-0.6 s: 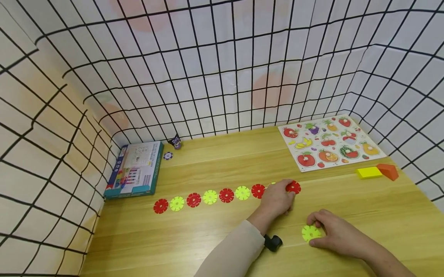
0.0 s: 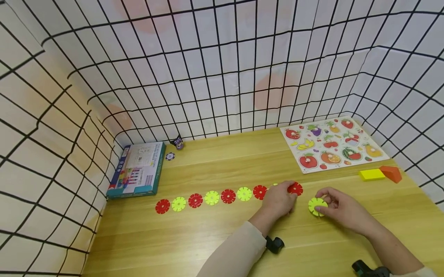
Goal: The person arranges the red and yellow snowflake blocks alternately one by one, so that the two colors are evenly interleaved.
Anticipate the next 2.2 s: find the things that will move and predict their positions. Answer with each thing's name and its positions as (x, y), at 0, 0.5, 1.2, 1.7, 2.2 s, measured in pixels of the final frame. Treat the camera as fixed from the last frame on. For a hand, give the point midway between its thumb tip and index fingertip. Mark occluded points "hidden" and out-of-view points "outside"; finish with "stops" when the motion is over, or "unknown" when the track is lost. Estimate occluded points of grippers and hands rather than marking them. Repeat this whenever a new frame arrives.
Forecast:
yellow snowflake block: (318, 206) (313, 186) stops
left hand: (299, 187) (299, 187) (299, 187) (289, 194) (169, 171)
right hand: (317, 202) (315, 183) (315, 183) (321, 177) (362, 152)

